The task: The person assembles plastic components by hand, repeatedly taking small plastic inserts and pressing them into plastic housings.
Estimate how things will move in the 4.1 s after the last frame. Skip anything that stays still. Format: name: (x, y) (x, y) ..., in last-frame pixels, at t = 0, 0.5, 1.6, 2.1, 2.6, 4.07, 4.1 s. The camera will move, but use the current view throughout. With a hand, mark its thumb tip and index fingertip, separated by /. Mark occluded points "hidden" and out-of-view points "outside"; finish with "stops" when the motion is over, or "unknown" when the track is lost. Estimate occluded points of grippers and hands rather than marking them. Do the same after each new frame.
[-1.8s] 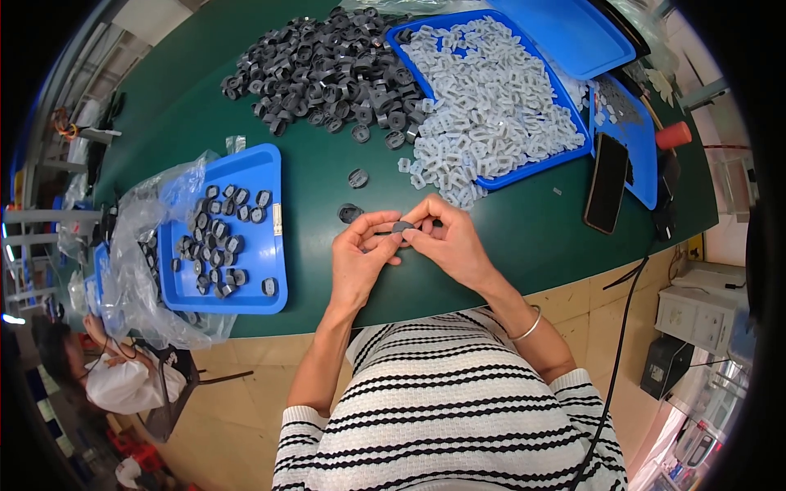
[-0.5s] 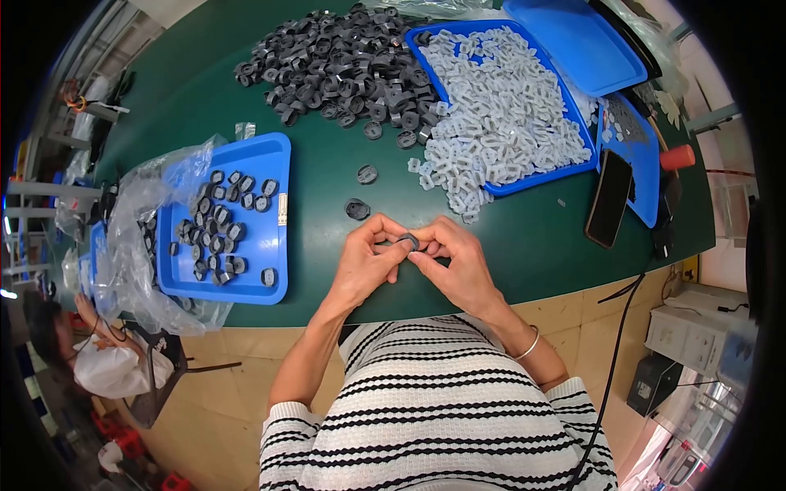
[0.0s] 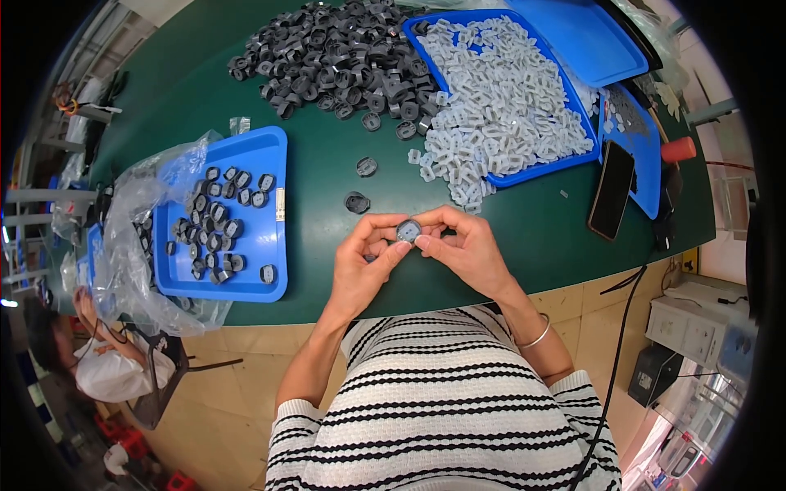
dark grey plastic housing: (409, 231) (405, 233) (342, 213) (362, 217) (375, 228) (373, 240) (372, 241)
dark grey plastic housing: (356, 201) (356, 201) (366, 201) (389, 214) (412, 224) (411, 217) (411, 216)
pale grey plastic insert: hidden hidden (425, 177) (424, 214) (423, 221) hidden hidden
left hand: (405, 241)/(403, 225) (392, 227)/(396, 240) (360, 212)/(348, 210) (388, 222)/(389, 217) (410, 223)/(407, 206) (403, 223)/(403, 208) (403, 223)/(403, 207)
right hand: (420, 241)/(415, 222) (415, 241)/(417, 228) (444, 185)/(444, 181) (430, 220)/(423, 213) (430, 230)/(422, 212) (419, 220)/(420, 208) (419, 218)/(420, 205)

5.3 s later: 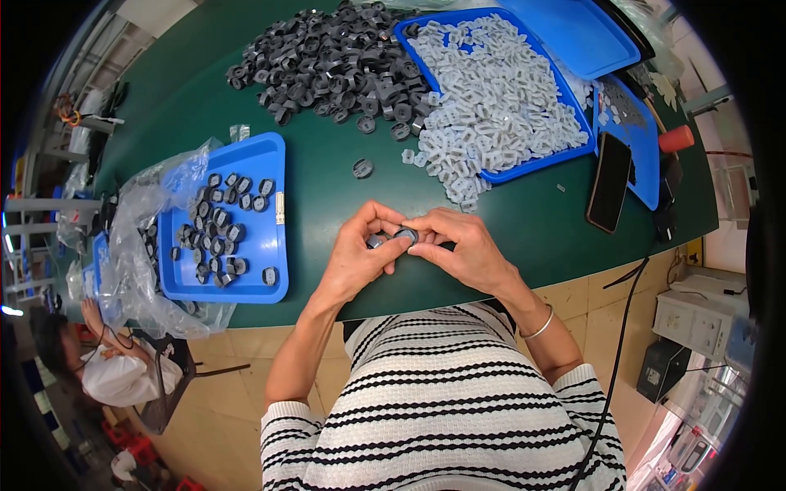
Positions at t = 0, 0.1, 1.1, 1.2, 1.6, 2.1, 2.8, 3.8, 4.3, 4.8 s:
dark grey plastic housing: (375, 241) (376, 239) (319, 251) (323, 253) (252, 245) stops
dark grey plastic housing: (407, 237) (407, 237) (328, 242) (329, 242) (243, 210) stops
dark grey plastic housing: hidden hidden (367, 223) (367, 223) (367, 223) (397, 221) (403, 220) (396, 221) (397, 228) (399, 240)
pale grey plastic insert: hidden hidden (408, 155) (404, 158) (401, 202) (409, 213) (404, 220) (401, 224) (400, 226) hidden
left hand: (408, 239)/(400, 225) (410, 239)/(402, 225) (346, 237)/(345, 238) (339, 236)/(341, 233) (329, 230)/(315, 212) (407, 234)/(396, 205) (397, 233)/(395, 207) (396, 236)/(390, 217) (391, 226)/(391, 214) (399, 242)/(393, 232)
right hand: (415, 251)/(407, 226) (416, 251)/(409, 227) (417, 157)/(416, 151) (412, 156)/(410, 146) (408, 205)/(407, 200) (419, 210)/(416, 210) (417, 219)/(420, 216) (399, 225)/(400, 218) (409, 240)/(402, 215) (408, 252)/(403, 232)

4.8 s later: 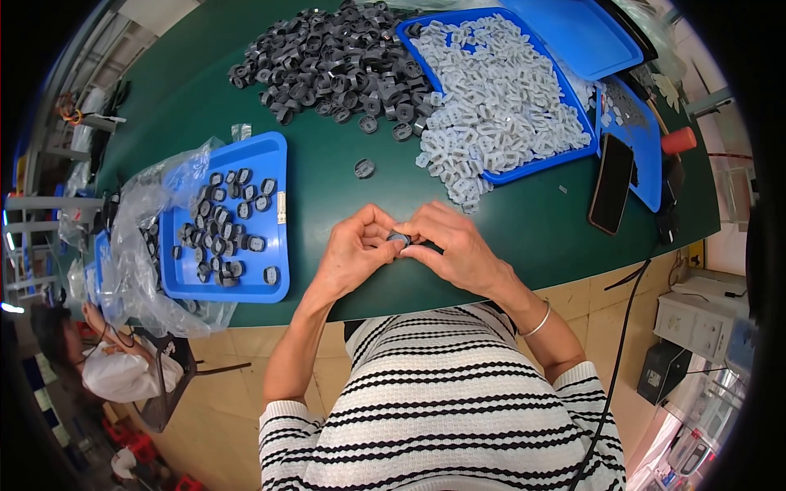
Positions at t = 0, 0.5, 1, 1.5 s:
dark grey plastic housing: (399, 241) (400, 245) (328, 207) hidden
dark grey plastic housing: (364, 168) (364, 168) (364, 168) (382, 199)
left hand: (400, 242)/(394, 232) (403, 247)/(397, 241) (353, 196)/(346, 180) (385, 211)/(379, 198)
right hand: (409, 252)/(404, 233) (408, 261)/(403, 240) (428, 165)/(428, 158) (438, 185)/(425, 188)

